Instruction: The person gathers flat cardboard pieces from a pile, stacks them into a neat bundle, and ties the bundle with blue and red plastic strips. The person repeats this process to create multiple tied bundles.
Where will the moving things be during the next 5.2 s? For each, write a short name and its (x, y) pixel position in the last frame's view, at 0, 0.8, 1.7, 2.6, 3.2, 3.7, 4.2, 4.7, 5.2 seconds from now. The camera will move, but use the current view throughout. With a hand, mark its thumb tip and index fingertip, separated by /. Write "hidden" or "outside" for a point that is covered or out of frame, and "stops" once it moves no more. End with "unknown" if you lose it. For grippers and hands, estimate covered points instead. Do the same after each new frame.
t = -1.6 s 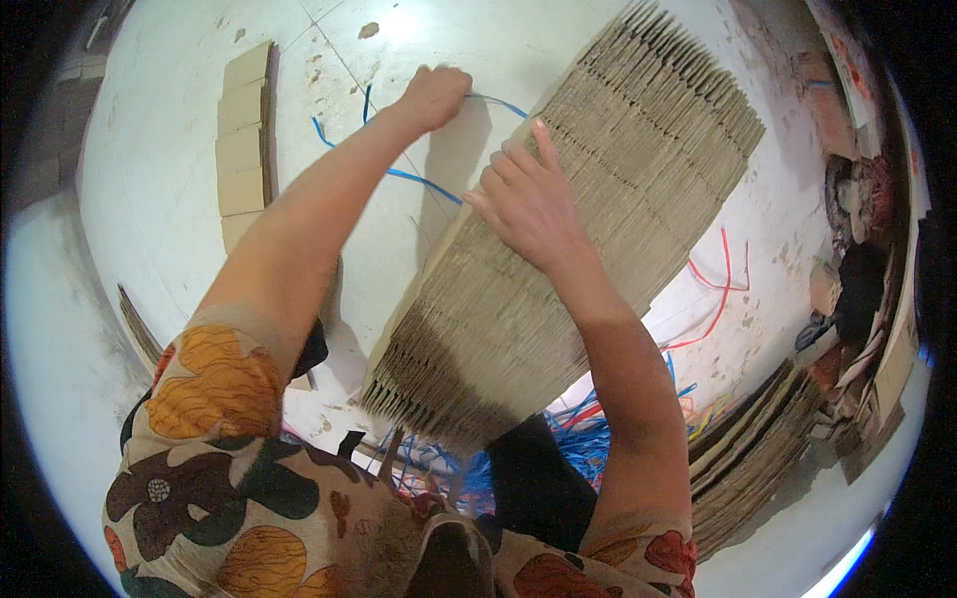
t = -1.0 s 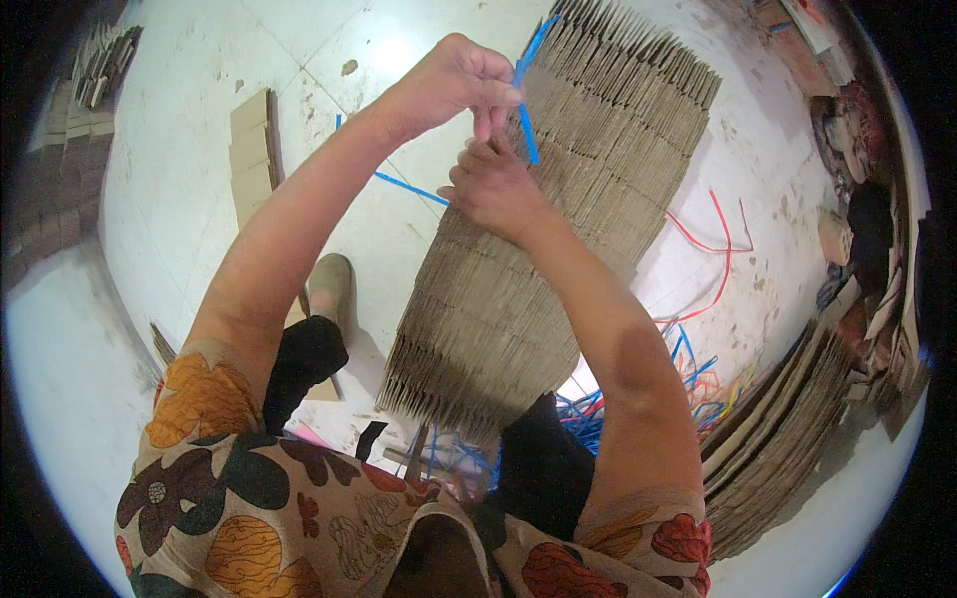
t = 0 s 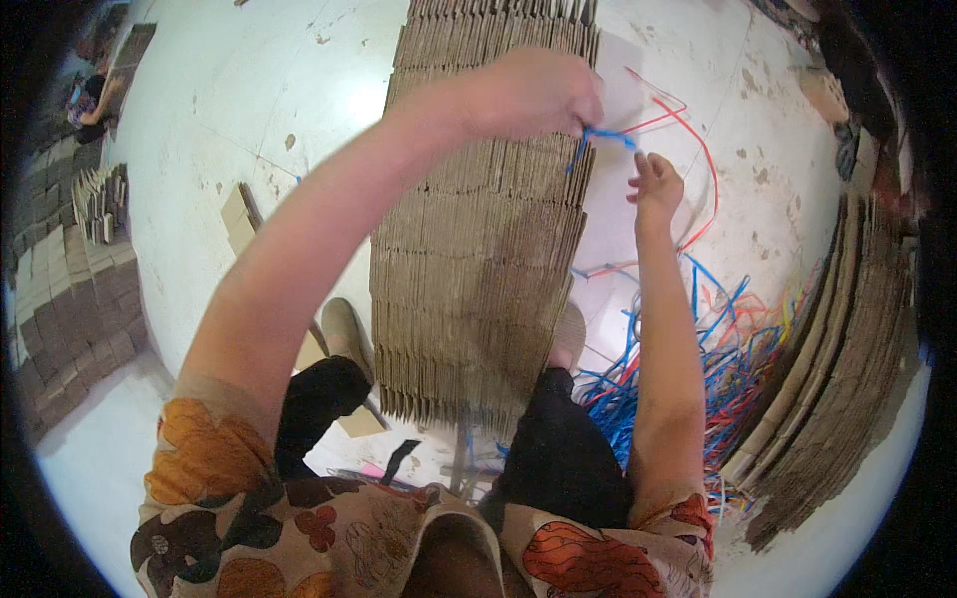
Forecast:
blue and red plastic strap: (591, 132) (583, 145) (587, 126) (553, 127) (572, 135) (554, 135) (543, 132) (521, 131) (526, 129)
left hand: (579, 126)/(582, 122) (583, 144)/(581, 138) (547, 128)/(549, 124) (531, 126)/(547, 117) (551, 116)/(537, 134) (536, 102)/(510, 118) (533, 106)/(510, 120) (458, 140)/(461, 130) (447, 124)/(458, 112)
right hand: (637, 156)/(637, 159) (633, 188)/(629, 194) (558, 139)/(554, 135) (573, 132)/(574, 123) (605, 124)/(602, 146) (589, 105)/(603, 130) (579, 112)/(587, 126) stops

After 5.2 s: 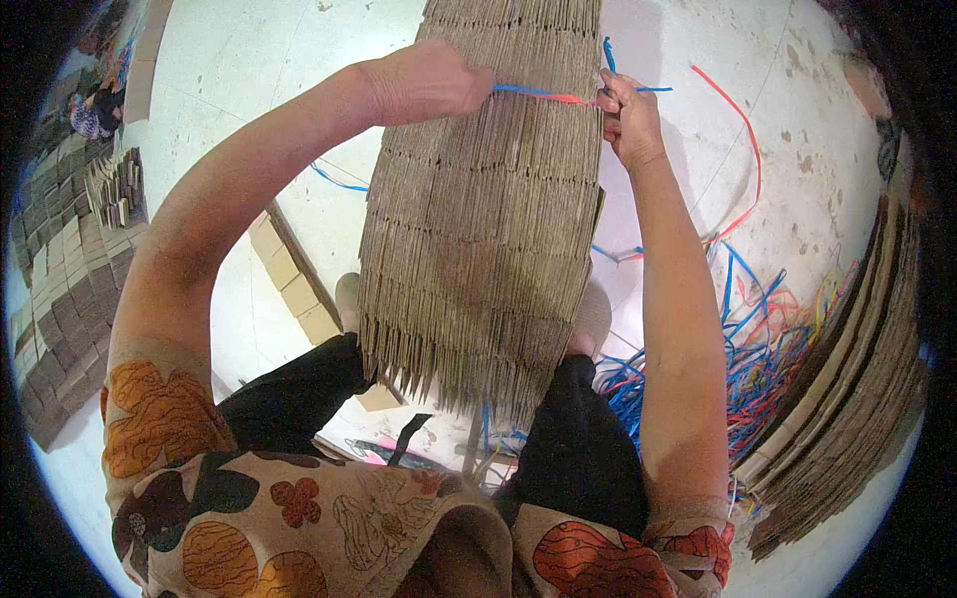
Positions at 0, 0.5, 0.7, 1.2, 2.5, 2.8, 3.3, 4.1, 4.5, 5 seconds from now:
blue and red plastic strap: (546, 94) (540, 93) (607, 135) (630, 105) (604, 96) (605, 102) (586, 94) stops
blue and red plastic strap: (730, 229) (730, 229) (730, 229) (730, 229) (730, 229) (730, 229) (730, 229) (373, 186) (507, 259) (491, 290)
left hand: (455, 90)/(467, 76) (474, 79)/(472, 77) (630, 130)/(624, 127) (673, 107)/(685, 90) (596, 92)/(592, 88) (589, 87)/(592, 79) (314, 112)/(310, 120) (344, 176)/(358, 177) (367, 271)/(382, 264) (361, 350)/(388, 340)
right hand: (606, 74)/(612, 89) (603, 71)/(612, 90) (609, 81)/(610, 89) (618, 100)/(611, 93) (603, 106)/(605, 98) (619, 115)/(618, 103) (569, 191)/(564, 151) (403, 312)/(394, 286) (396, 309)/(377, 279) (397, 306)/(393, 287)

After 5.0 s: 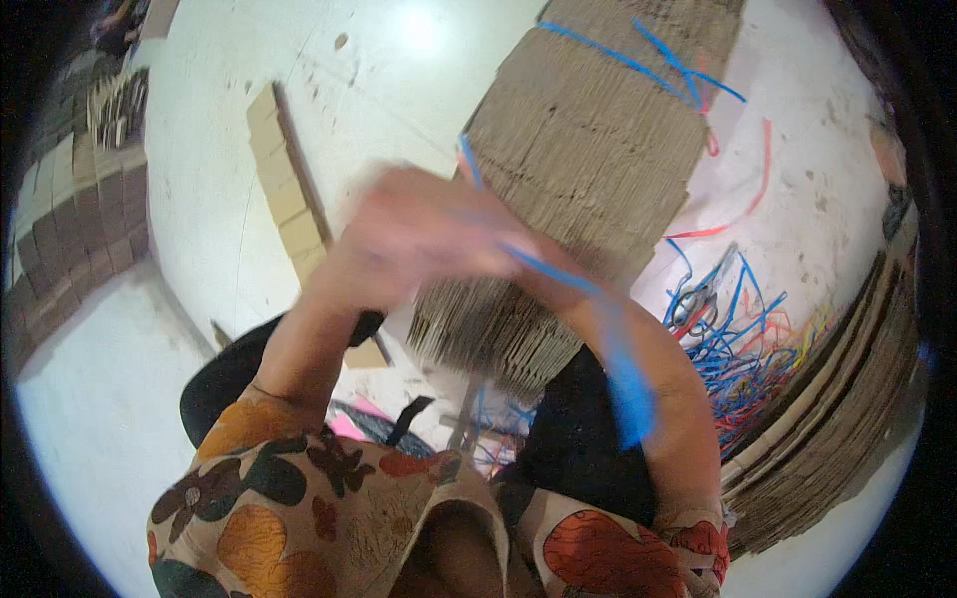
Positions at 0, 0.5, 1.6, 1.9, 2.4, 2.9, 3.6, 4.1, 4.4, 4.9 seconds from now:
blue and red plastic strap: (516, 254) (621, 228) (583, 178) (580, 188) (586, 209) (570, 214) (567, 198) (572, 208) (575, 219) (576, 223)
left hand: (459, 267)/(475, 266) (637, 269)/(647, 262) (590, 228)/(603, 220) (591, 225)/(605, 219) (607, 224)/(618, 218) (612, 231)/(595, 234) (547, 208)/(529, 195) (587, 224)/(554, 208) (587, 207)/(560, 199) (591, 203)/(559, 197)
right hand: (436, 248)/(432, 228) (689, 242)/(699, 248) (689, 171)/(683, 178) (672, 238)/(670, 239) (612, 220)/(612, 223) (617, 218)/(641, 199) (633, 213)/(625, 224) (651, 174)/(653, 210) (613, 218)/(615, 221) (633, 188)/(625, 219)

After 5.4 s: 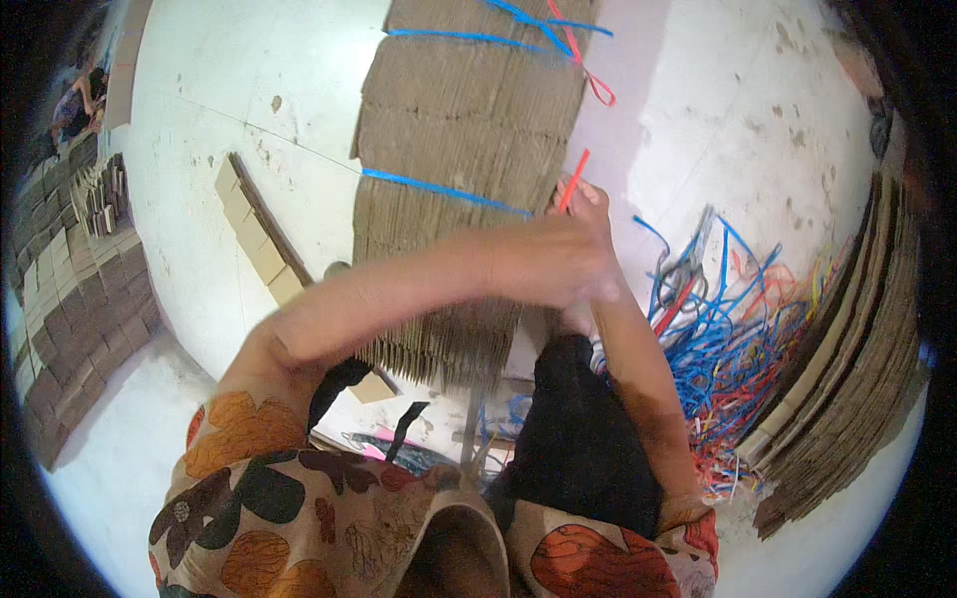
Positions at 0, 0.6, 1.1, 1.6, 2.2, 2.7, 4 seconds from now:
bundle of flat cardboard pieces: (471, 135) (471, 135) (471, 135) (471, 135) (471, 135) (464, 123) (205, 122)
blue and red plastic strap: (531, 214) (615, 255) (579, 237) (572, 240) (552, 243) (493, 212) (137, 238)
left hand: (592, 273)/(576, 262) (542, 229)/(567, 204) (542, 207)/(540, 208) (543, 219)/(536, 220) (505, 201)/(502, 197) (485, 200)/(480, 196) (293, 297)/(251, 283)
right hand: (558, 179)/(552, 199) (558, 217)/(543, 209) (546, 217)/(548, 196) (543, 233)/(542, 225) (558, 241)/(563, 237) (554, 225)/(555, 220) (283, 167)/(288, 109)

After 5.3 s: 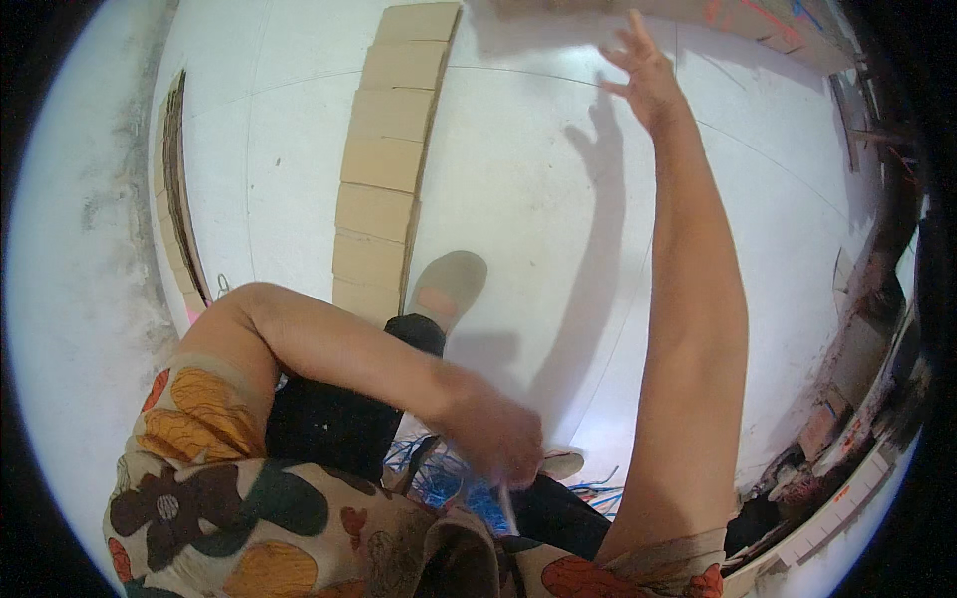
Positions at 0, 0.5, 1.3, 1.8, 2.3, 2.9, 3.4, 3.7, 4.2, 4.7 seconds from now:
white plastic strip: (505, 501) (638, 382) hidden hidden outside outside outside outside outside outside
left hand: (491, 479)/(495, 469) (644, 332)/(632, 323) outside unknown
right hand: (611, 41)/(629, 20) (642, 456)/(632, 448) unknown

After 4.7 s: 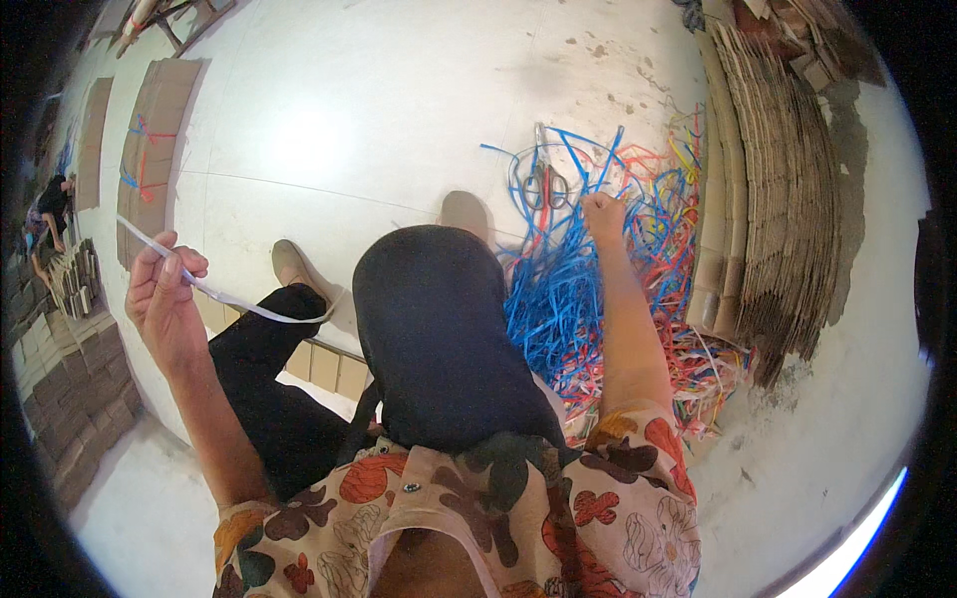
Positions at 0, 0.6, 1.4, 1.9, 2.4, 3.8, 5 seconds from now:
white plastic strip: (224, 299) (208, 335) (204, 375) (166, 433) (202, 449) (214, 458) (204, 444)
blue plastic strip: hidden (608, 199) hidden (301, 245) (255, 372) (197, 412) (185, 430)
left hand: (166, 259)/(174, 246) (151, 274)/(163, 263) (100, 340)/(94, 309) (52, 355)/(53, 328) (117, 408)/(118, 340) (132, 383)/(151, 397) (176, 478)/(187, 455)

